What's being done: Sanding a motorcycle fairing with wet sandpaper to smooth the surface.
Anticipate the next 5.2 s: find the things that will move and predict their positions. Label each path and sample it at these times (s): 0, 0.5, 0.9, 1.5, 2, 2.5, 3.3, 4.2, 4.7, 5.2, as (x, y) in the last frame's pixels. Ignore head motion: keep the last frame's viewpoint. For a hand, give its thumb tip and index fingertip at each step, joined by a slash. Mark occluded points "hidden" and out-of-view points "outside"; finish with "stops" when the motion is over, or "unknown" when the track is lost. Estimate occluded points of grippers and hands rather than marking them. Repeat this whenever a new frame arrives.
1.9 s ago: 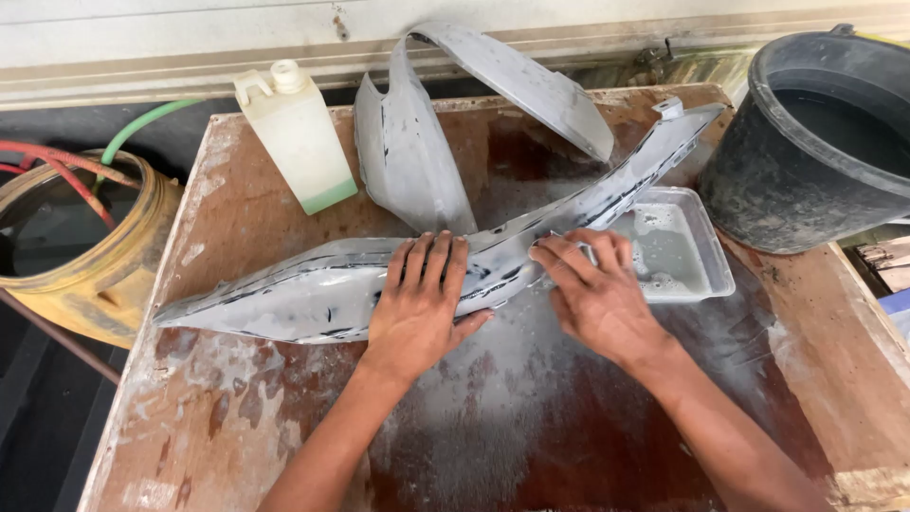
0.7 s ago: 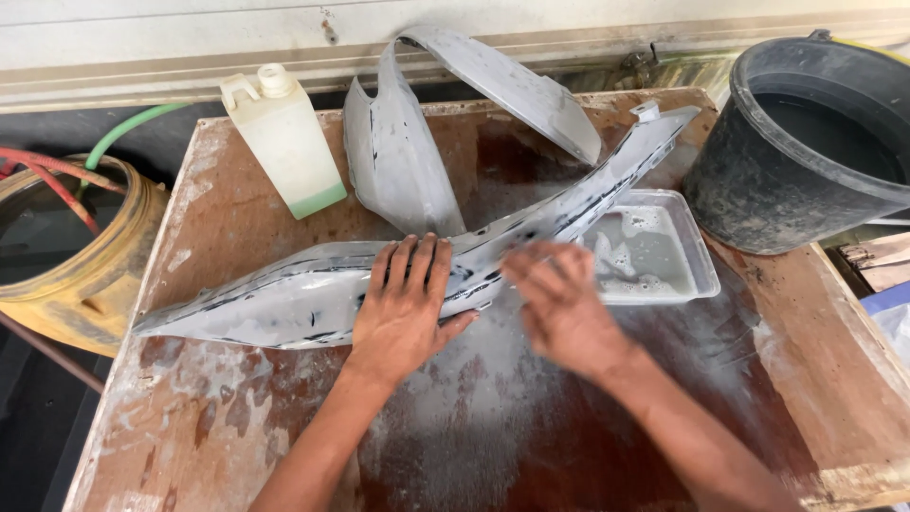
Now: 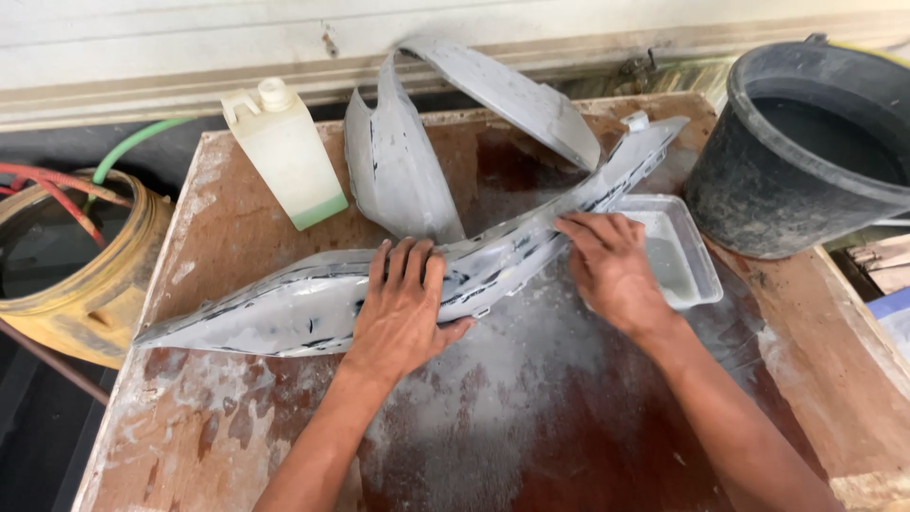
long grey motorcycle fairing with black streaks: (418, 284) (426, 281) (422, 273) (440, 271) (433, 280) (433, 282) (432, 286) (428, 297) (425, 297) (431, 284)
small piece of wet sandpaper: (560, 228) (631, 243) (614, 237) (583, 226) (550, 214) (554, 213) (561, 211) hidden hidden hidden
left hand: (460, 321)/(435, 256) (466, 320)/(444, 245) (465, 303)/(447, 229) (467, 306)/(453, 234) (474, 314)/(459, 240) (481, 312)/(457, 242) (484, 312)/(459, 243) (486, 324)/(461, 253) (490, 324)/(463, 254) (481, 315)/(456, 242)
right hand: (578, 249)/(553, 221) (633, 244)/(623, 236) (513, 286)/(485, 254) (518, 293)/(503, 242) (549, 271)/(543, 220) (527, 283)/(529, 227) (551, 272)/(550, 218) (503, 304)/(500, 243) (517, 315)/(499, 256) (545, 285)/(537, 229)

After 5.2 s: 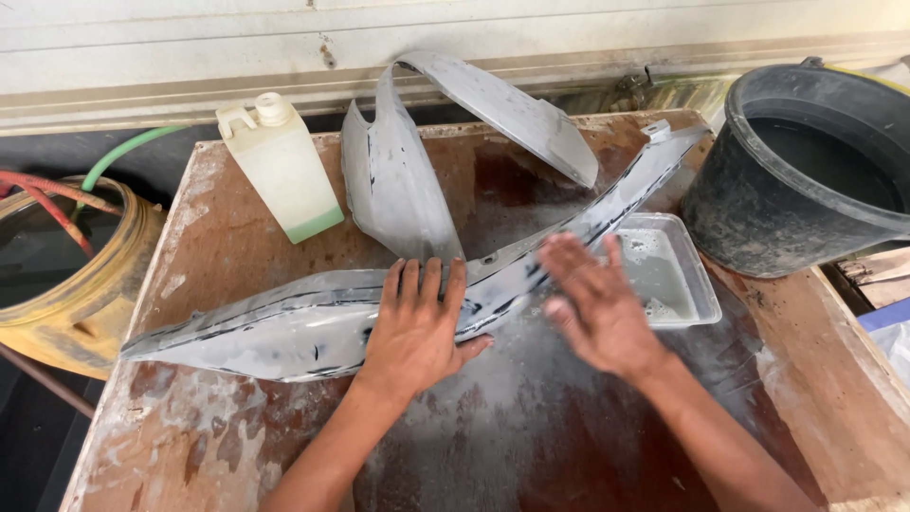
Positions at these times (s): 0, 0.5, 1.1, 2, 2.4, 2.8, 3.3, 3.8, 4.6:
small piece of wet sandpaper: hidden hidden hidden (560, 246) (520, 268) (479, 292) hidden hidden hidden
left hand: (480, 334)/(455, 260) (475, 332)/(453, 258) (459, 354)/(436, 276) (466, 347)/(444, 272) stops
right hand: (546, 306)/(538, 248) (560, 291)/(555, 238) (504, 336)/(504, 268) (554, 298)/(554, 246) (524, 319)/(515, 266) (478, 374)/(471, 302) (489, 357)/(482, 290) (512, 324)/(506, 267) (516, 321)/(507, 264)

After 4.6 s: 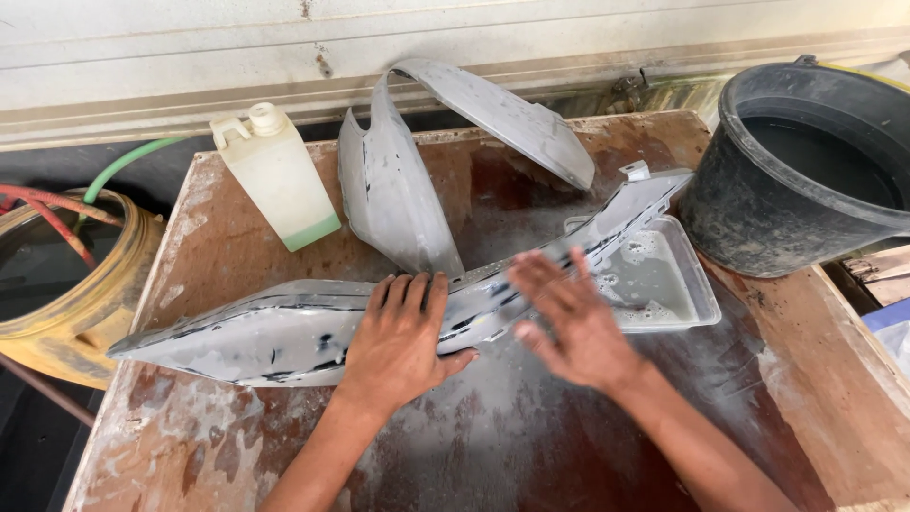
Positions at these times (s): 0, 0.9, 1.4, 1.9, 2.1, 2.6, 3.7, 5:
small piece of wet sandpaper: hidden (476, 295) (466, 304) (475, 302) hidden hidden (522, 277) (506, 281)
right hand: (511, 325)/(502, 268) (470, 382)/(466, 304) (465, 386)/(455, 317) (474, 375)/(469, 315) (523, 325)/(512, 282) (515, 318)/(498, 297) (536, 300)/(516, 285) (524, 300)/(500, 288)

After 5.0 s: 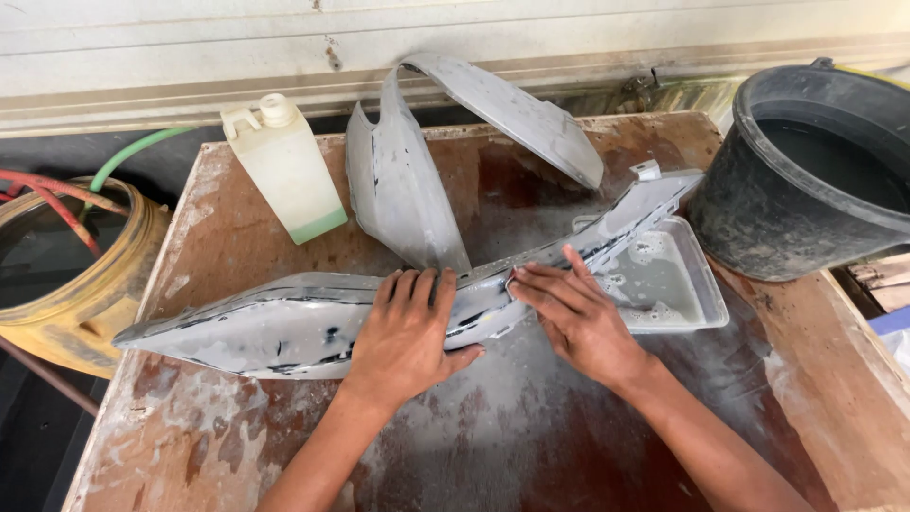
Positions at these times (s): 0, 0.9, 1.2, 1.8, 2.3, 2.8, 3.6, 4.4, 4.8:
small piece of wet sandpaper: (513, 279) (486, 294) (517, 277) (511, 278) (524, 273) hidden hidden (469, 284) (459, 287)
right hand: (531, 298)/(507, 285) (525, 323)/(479, 309) (544, 308)/(511, 288) (547, 305)/(508, 287) (549, 305)/(516, 286) (552, 301)/(520, 281) (573, 294)/(530, 270) (481, 351)/(469, 289) (462, 375)/(451, 296)

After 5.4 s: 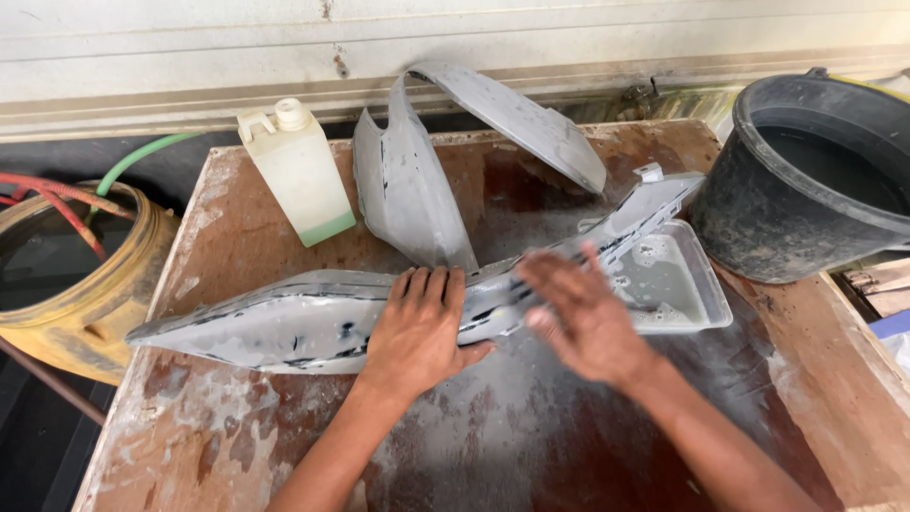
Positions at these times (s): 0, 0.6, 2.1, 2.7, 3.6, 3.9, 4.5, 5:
small piece of wet sandpaper: hidden hidden (492, 286) (531, 262) (510, 274) (537, 257) (524, 264) (520, 267)
right hand: (525, 318)/(515, 269) (513, 325)/(515, 269) (492, 364)/(484, 297) (525, 325)/(525, 266) (510, 347)/(503, 282) (525, 324)/(524, 266) (518, 334)/(517, 270) (513, 332)/(508, 273)

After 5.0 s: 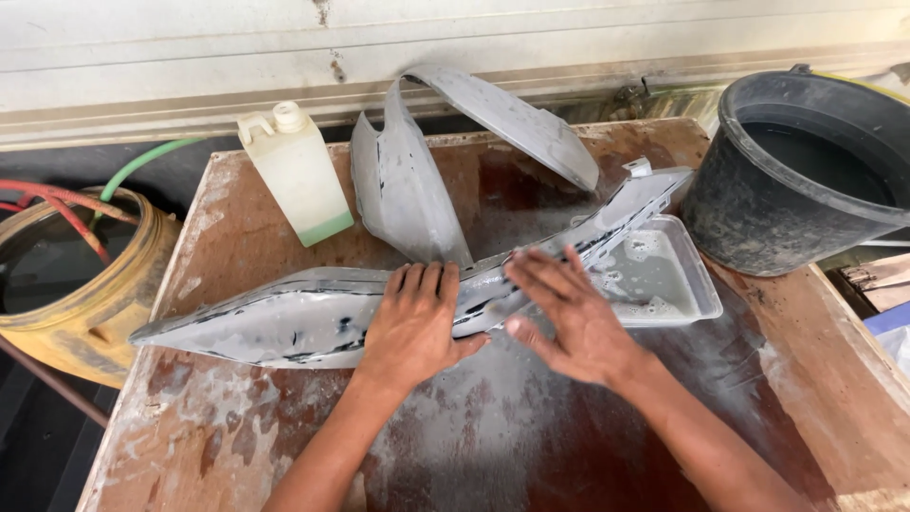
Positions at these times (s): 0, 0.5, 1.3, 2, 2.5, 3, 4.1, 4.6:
long grey motorcycle fairing with black streaks: (424, 302) (424, 301) (424, 301) (423, 300) (420, 299) (412, 291) stops
small piece of wet sandpaper: (512, 262) (479, 283) (590, 250) (600, 237) (572, 241) (542, 246) hidden (522, 249)
left hand: (476, 337)/(449, 265) (477, 339)/(449, 265) (476, 335)/(450, 266) (475, 334)/(449, 266) (463, 339)/(443, 268) (456, 331)/(453, 256) (456, 323)/(456, 257) (458, 321)/(457, 255)
right hand: (506, 325)/(501, 268) (483, 352)/(471, 292) (613, 265)/(586, 253) (617, 250)/(596, 236) (540, 302)/(525, 258) (538, 302)/(537, 250) (529, 288)/(520, 244) (522, 293)/(515, 251)

